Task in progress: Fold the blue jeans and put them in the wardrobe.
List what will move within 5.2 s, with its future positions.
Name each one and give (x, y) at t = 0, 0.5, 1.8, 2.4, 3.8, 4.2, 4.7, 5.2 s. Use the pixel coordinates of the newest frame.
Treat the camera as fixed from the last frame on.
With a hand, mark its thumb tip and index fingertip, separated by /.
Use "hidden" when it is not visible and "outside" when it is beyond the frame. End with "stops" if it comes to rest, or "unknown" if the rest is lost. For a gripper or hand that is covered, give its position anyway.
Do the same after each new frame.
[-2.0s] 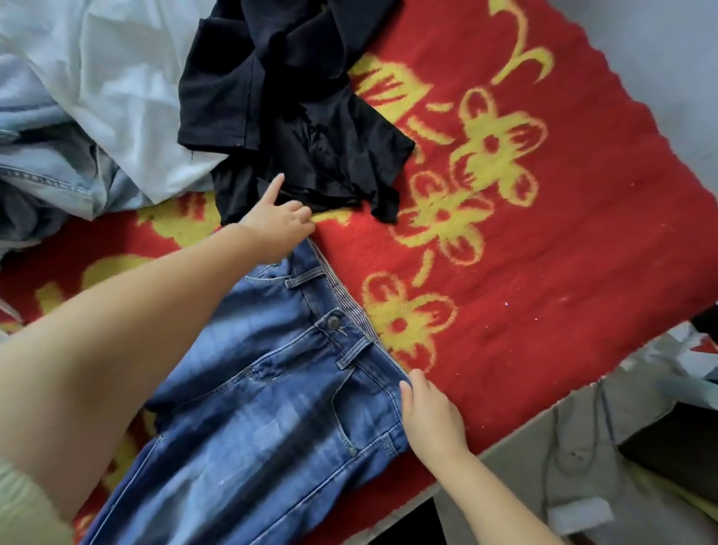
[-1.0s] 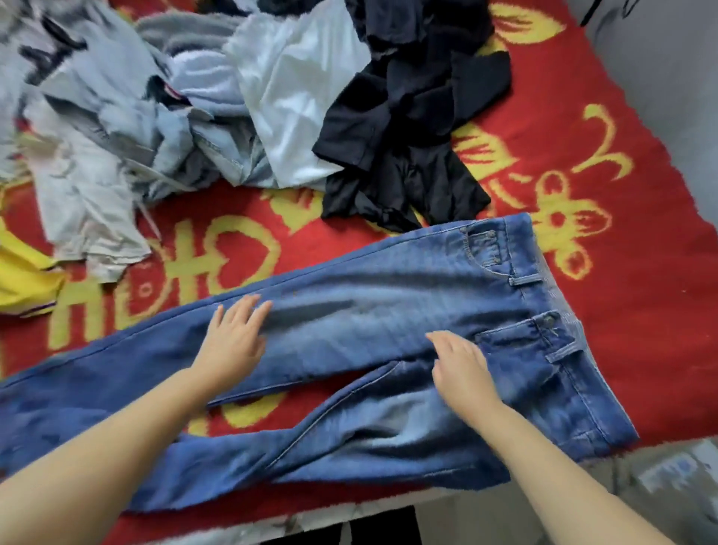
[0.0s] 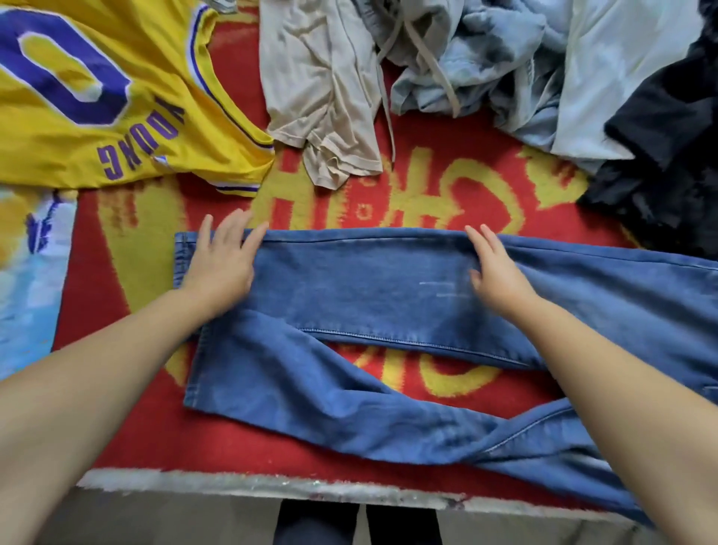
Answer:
blue jeans: (494, 326) (500, 337) (472, 381) (481, 384) (507, 429) (496, 452) (574, 452) (594, 437)
left hand: (242, 266)/(254, 226) (268, 434)/(274, 368) (215, 449)/(250, 398) (159, 474)/(190, 447) (208, 487)/(228, 469) (324, 431)/(326, 413) (631, 388)/(621, 371) (644, 513)/(673, 507)
right hand: (478, 271)/(467, 231) (480, 451)/(466, 423) (482, 491)/(449, 432) (489, 494)/(446, 441) (481, 495)/(481, 491) (540, 453)/(514, 426) outside outside

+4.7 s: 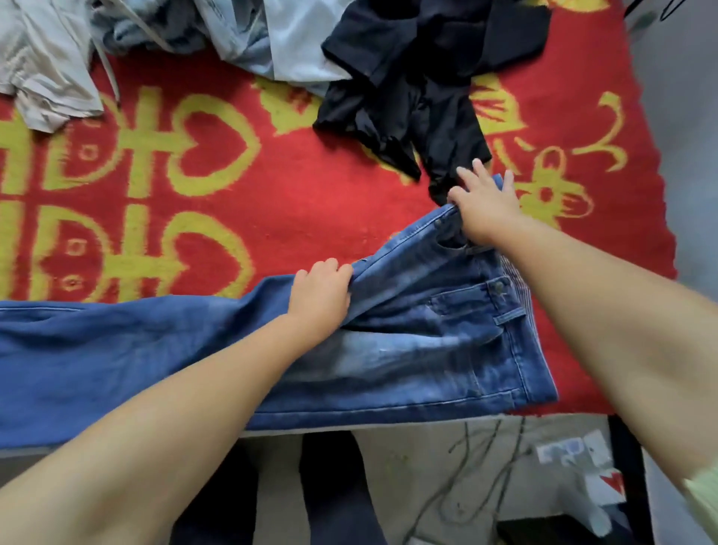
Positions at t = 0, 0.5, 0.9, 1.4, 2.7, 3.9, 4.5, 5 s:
blue jeans: (314, 360) (304, 334) (284, 338) (272, 342) (149, 361) (71, 366) (222, 361) (261, 355)
left hand: (346, 286)/(341, 274) (352, 399)/(368, 386) (299, 398)/(304, 376) (250, 421)/(268, 397) outside outside (110, 371)/(118, 316) (113, 348)/(97, 299)
right hand: (479, 219)/(455, 195) (549, 377)/(540, 356) (533, 328)/(556, 310) (522, 348)/(567, 339) (140, 415)/(144, 406) outside (171, 319)/(180, 303) (161, 346)/(172, 307)

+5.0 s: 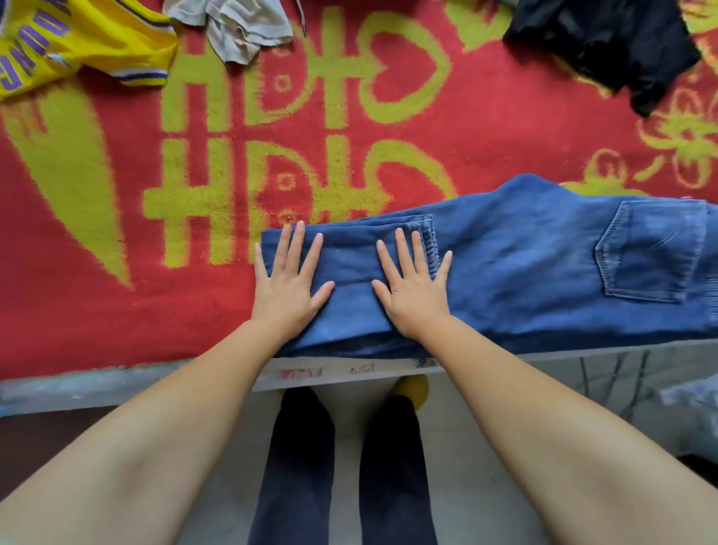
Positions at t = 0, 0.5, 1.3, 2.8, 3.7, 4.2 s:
blue jeans: (494, 275) (578, 272) (603, 266) (701, 261) (632, 225) (623, 231)
left hand: (329, 279)/(313, 230) (402, 251)/(397, 207) (521, 270)/(511, 225) (709, 249)/outside (580, 163)/(556, 161) (661, 135)/(628, 130)
right hand: (374, 275)/(381, 236) (420, 242)/(400, 232) (545, 257)/(559, 220) outside (699, 280)/(716, 281) outside

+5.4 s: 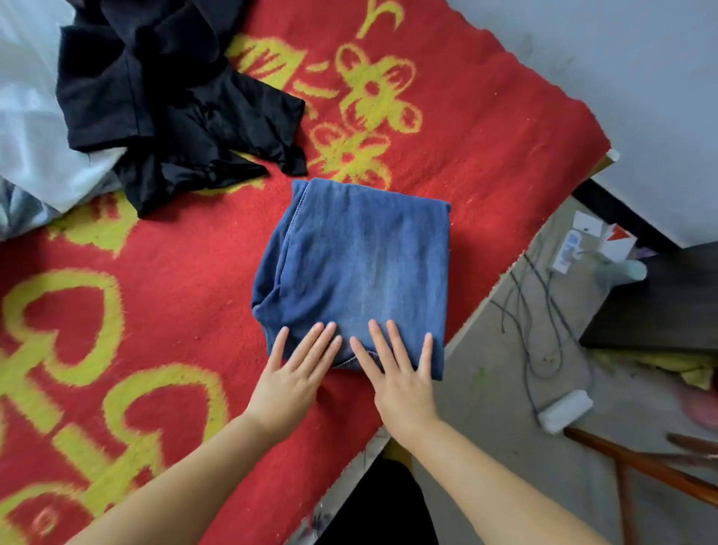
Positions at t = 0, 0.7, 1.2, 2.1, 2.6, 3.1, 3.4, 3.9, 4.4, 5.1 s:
blue jeans: (357, 275) (359, 274) outside hidden hidden outside outside outside stops
left hand: (313, 381)/(336, 337) (320, 304)/(338, 252) outside unknown
right hand: (382, 401)/(359, 343) (415, 292)/(362, 244) outside unknown

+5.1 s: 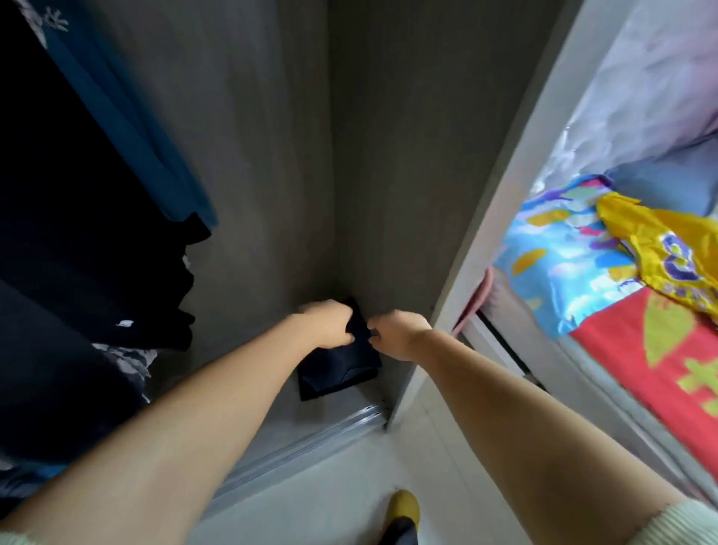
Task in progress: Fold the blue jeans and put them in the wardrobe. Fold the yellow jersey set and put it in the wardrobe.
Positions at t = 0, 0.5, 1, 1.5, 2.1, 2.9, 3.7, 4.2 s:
yellow Lakers jersey: (671, 253) (671, 253) (671, 253) (671, 253) (671, 253) (671, 253) (678, 277) outside
left hand: (351, 337)/(341, 323) (580, 414)/(565, 392) outside outside outside (694, 312)/(714, 301) (679, 321)/(673, 328) outside
right hand: (370, 333)/(369, 325) (628, 424)/(623, 414) outside outside outside outside outside outside

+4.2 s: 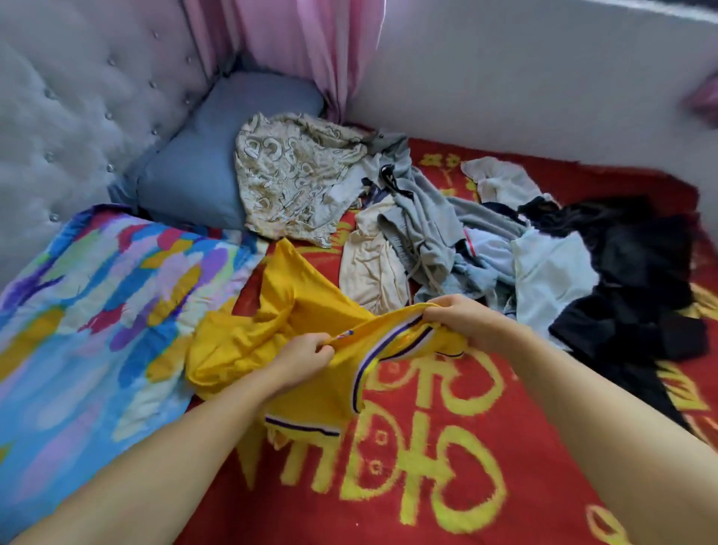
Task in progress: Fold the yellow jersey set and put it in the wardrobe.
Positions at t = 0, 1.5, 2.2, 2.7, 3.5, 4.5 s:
yellow Lakers jersey: (309, 343) (474, 303) (424, 274) (402, 201) (355, 245) (287, 336)
left hand: (330, 349)/(328, 360) outside outside unknown
right hand: (420, 320)/(416, 330) outside outside outside outside (371, 402)/(352, 406)

